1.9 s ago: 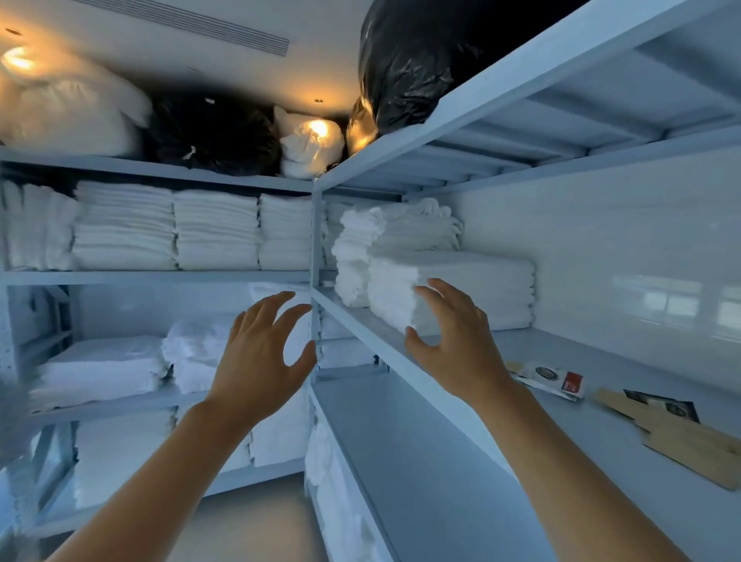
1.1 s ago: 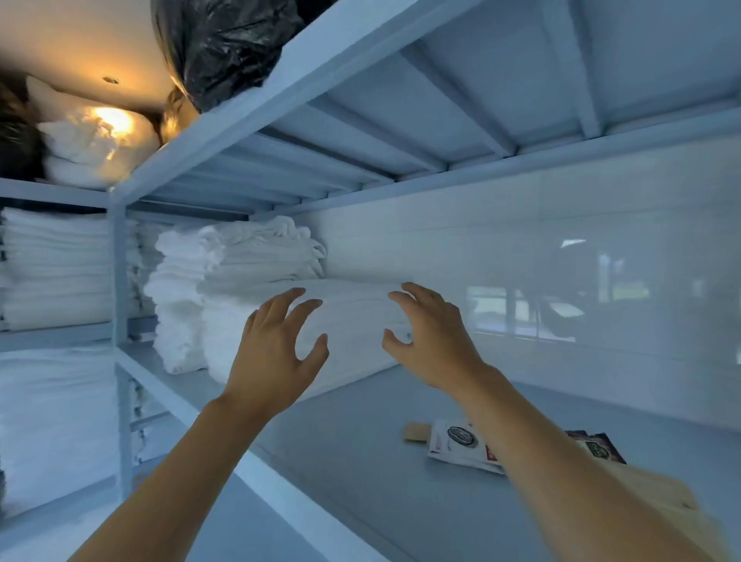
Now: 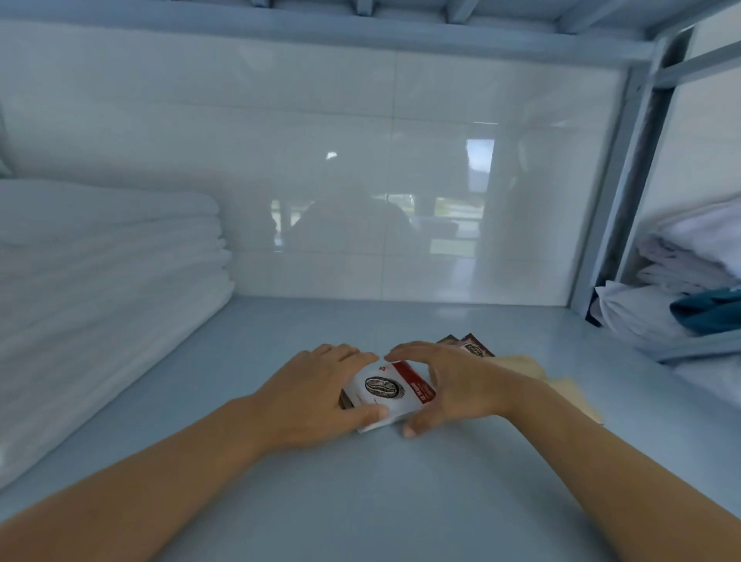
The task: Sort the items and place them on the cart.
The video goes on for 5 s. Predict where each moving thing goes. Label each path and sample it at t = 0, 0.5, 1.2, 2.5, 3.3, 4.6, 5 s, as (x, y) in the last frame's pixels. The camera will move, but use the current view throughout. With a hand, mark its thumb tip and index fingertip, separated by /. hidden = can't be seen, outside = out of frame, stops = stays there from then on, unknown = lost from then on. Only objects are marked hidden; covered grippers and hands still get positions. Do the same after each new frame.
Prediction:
white and red coffee sachets: (388, 390) (383, 387) (421, 429) (422, 459) stops
stack of narrow brown paper packets: (326, 407) (326, 407) (326, 407) (407, 377) (401, 379) (395, 387) (395, 388)
left hand: (386, 408)/(380, 355) (387, 417)/(381, 361) (398, 463)/(401, 401) (327, 381)/(342, 352) (361, 374)/(378, 349) (362, 406)/(369, 360) (344, 408)/(356, 363)
right hand: (403, 431)/(387, 351) (396, 415)/(382, 359) (451, 460)/(411, 393) (438, 388)/(423, 357) (443, 397)/(425, 330) (429, 397)/(418, 360) (442, 397)/(432, 363)

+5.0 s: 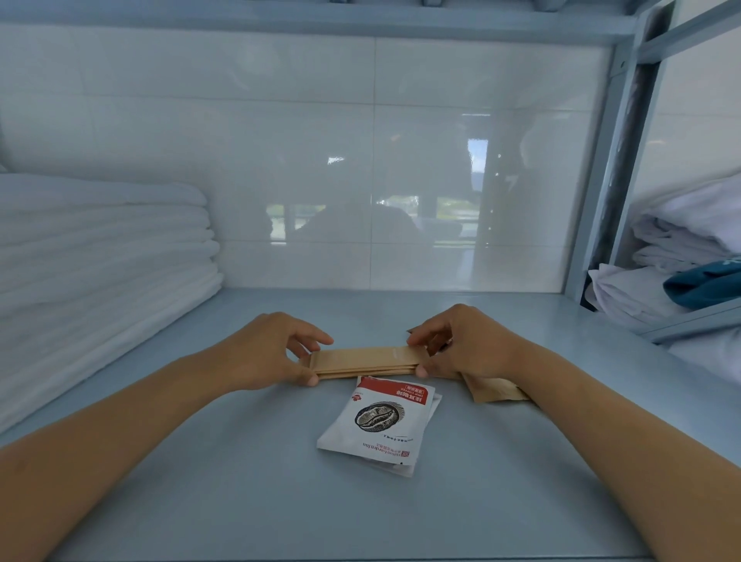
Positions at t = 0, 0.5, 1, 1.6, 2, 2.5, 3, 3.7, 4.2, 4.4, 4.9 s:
stack of narrow brown paper packets: (366, 362) (360, 360) (352, 353) (354, 342) (357, 353) (356, 364) (351, 359) (341, 324) (350, 333) (348, 339) (345, 339)
square brown paper packet: (492, 389) (492, 389) (492, 389) (492, 389) (492, 389) (492, 389) (431, 384) (395, 340) (368, 345) (359, 347) (372, 351)
wide brown paper packet: hidden (589, 390) (589, 390) (589, 390) (589, 390) (589, 390) (589, 390) (589, 390) (589, 390) (589, 390) (565, 416)
left hand: (317, 384)/(331, 341) (328, 377)/(338, 340) (349, 375)/(355, 337) (342, 363)/(348, 329) (347, 374)/(353, 344) (342, 372)/(352, 338) (349, 369)/(352, 343) (364, 355)/(348, 317) (360, 370)/(355, 318) (328, 362)/(344, 333) (323, 361)/(343, 331)
right hand: (417, 372)/(409, 340) (405, 371)/(394, 339) (381, 362)/(368, 323) (410, 377)/(389, 311) (388, 365)/(380, 311) (402, 367)/(394, 337) (429, 371)/(429, 346) (414, 351)/(418, 344) (395, 362)/(358, 357) (407, 362)/(376, 359) (507, 391)/(521, 393)

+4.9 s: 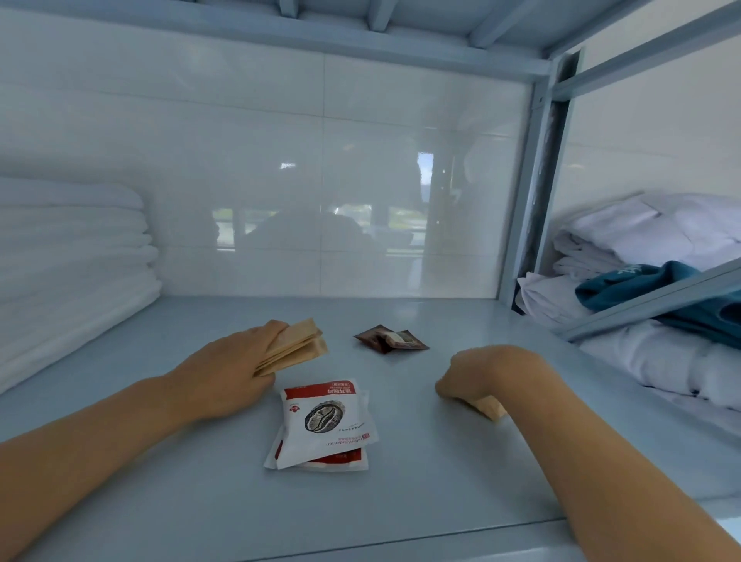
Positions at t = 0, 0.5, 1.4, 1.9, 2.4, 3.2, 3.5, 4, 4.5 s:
white and red coffee sachets: (323, 424) (323, 424) (323, 424) (323, 424) (323, 424) (302, 397) (306, 399) (307, 392) (306, 393)
stack of narrow brown paper packets: (292, 345) (279, 340) (291, 337) (305, 338) (304, 333) (276, 320) (279, 333) (290, 364) (297, 368)
square brown paper packet: (308, 352) (272, 352) hidden hidden hidden hidden hidden hidden hidden
wide brown paper packet: (486, 406) (362, 374) (329, 349) (298, 366) (299, 362) (283, 341) (284, 353) (286, 389) (292, 391)
left hand: (269, 368)/(289, 337) (284, 376)/(278, 340) (302, 382)/(294, 337) (284, 378)/(303, 326) (284, 374)/(295, 326) (282, 360)/(273, 337) (293, 374)/(282, 349) (310, 429)/(291, 377) (305, 411)/(304, 374)
right hand: (443, 388)/(457, 390) (363, 407)/(361, 351) (351, 376)/(333, 325) (320, 372)/(308, 302) (307, 365)/(312, 288) (324, 428)/(305, 354) (366, 412)/(324, 360) (336, 409)/(325, 372) (374, 379)/(363, 340)

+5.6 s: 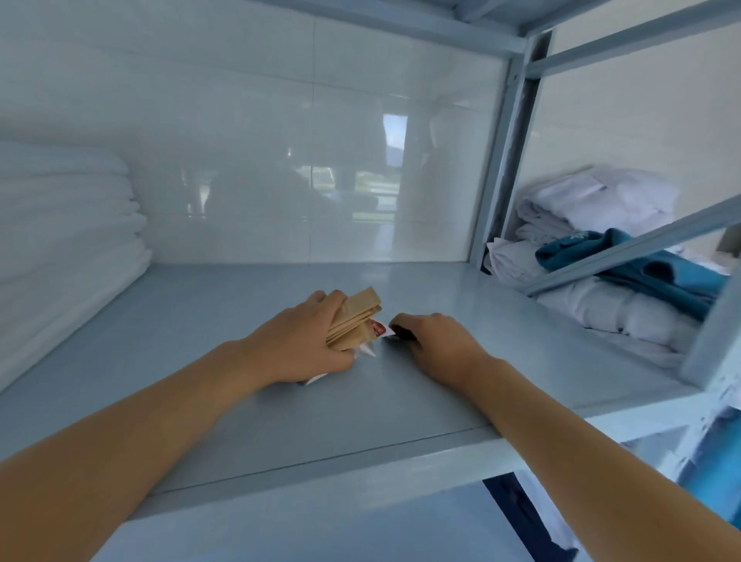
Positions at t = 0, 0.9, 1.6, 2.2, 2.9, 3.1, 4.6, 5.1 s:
white and red coffee sachets: (373, 337) outside outside outside outside outside outside outside
stack of narrow brown paper packets: (353, 314) outside outside outside outside outside outside outside
wide brown paper packet: (354, 336) outside outside outside outside outside outside hidden
dark red sachet: (402, 333) outside outside outside outside outside outside outside
dark red sachet: (398, 335) outside outside outside outside outside outside outside
left hand: (355, 354)/(346, 319) outside outside outside outside outside outside outside
right hand: (416, 340)/(397, 338) outside outside outside outside outside outside outside

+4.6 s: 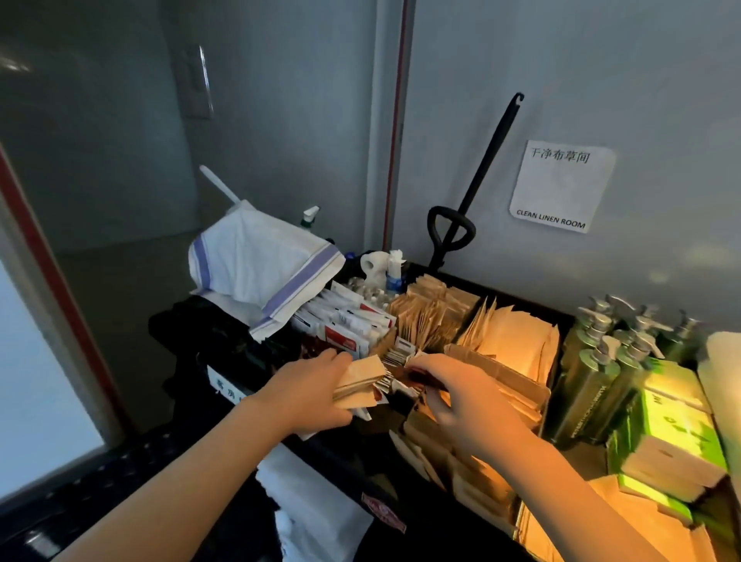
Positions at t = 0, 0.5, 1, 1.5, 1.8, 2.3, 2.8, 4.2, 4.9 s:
white and red coffee sachets: (366, 409) (359, 413) (346, 402) stops
stack of narrow brown paper packets: (361, 378) (378, 407) (366, 436) (365, 436) (351, 439) (351, 439) (351, 439) (360, 424) (332, 411)
wide brown paper packet: (359, 399) hidden hidden hidden hidden hidden hidden hidden (366, 384)
dark red sachet: (415, 378) (402, 373) (376, 396) (382, 393) (358, 361) (304, 337) (311, 351) hidden hidden
dark red sachet: (410, 379) (396, 367) (367, 387) (366, 380) (351, 375) (351, 375) (351, 375) (364, 400) (330, 324)
left hand: (356, 412)/(352, 369) (379, 414)/(384, 376) (360, 397)/(362, 391) (355, 392)/(370, 366) (342, 375)/(356, 354) (299, 338)/(302, 328) (300, 349)/(309, 346) (365, 384)/(377, 376) (330, 342)/(332, 328)
right hand: (427, 391)/(404, 364) (404, 389)/(388, 361) (370, 409)/(368, 381) (374, 407)/(373, 373) (365, 370)/(363, 356) (312, 342)/(308, 333) (315, 366)/(313, 355) (388, 405)/(381, 389) (346, 343)/(346, 339)

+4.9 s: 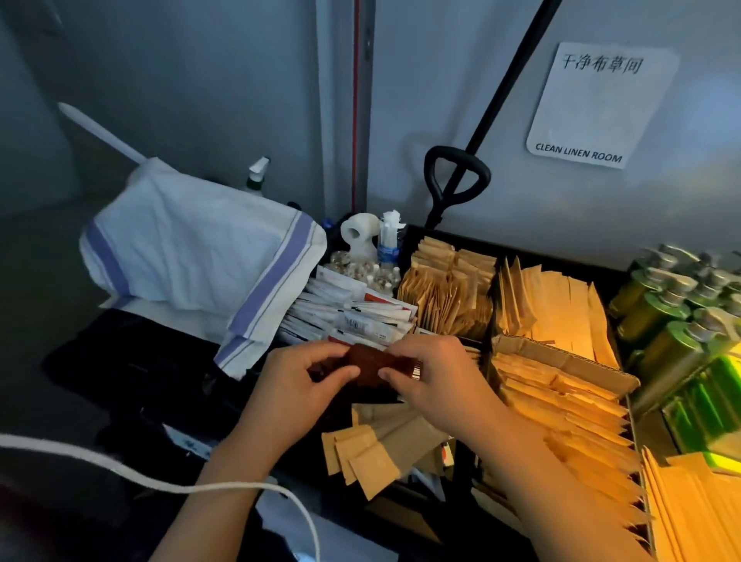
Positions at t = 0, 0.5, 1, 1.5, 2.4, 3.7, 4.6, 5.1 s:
stack of narrow brown paper packets: (368, 454) (368, 454) (368, 454) (368, 454) (385, 452) (537, 373) (708, 507) (666, 522)
dark red sachet: (373, 366) (328, 348) (320, 348) (321, 369) hidden hidden hidden hidden
left hand: (354, 372)/(358, 355) (333, 363)/(342, 345) (319, 352)/(329, 347) (323, 364)/(330, 359) (365, 429)/(372, 400) (536, 391)/(562, 345) (698, 474)/outside (689, 489)/(726, 481)
right hand: (379, 371)/(376, 363) (349, 363)/(340, 356) (344, 369)/(347, 369) (347, 383)/(349, 379) (412, 454)/(375, 410) (561, 402)/(556, 354) (738, 527)/outside (709, 527)/(726, 535)

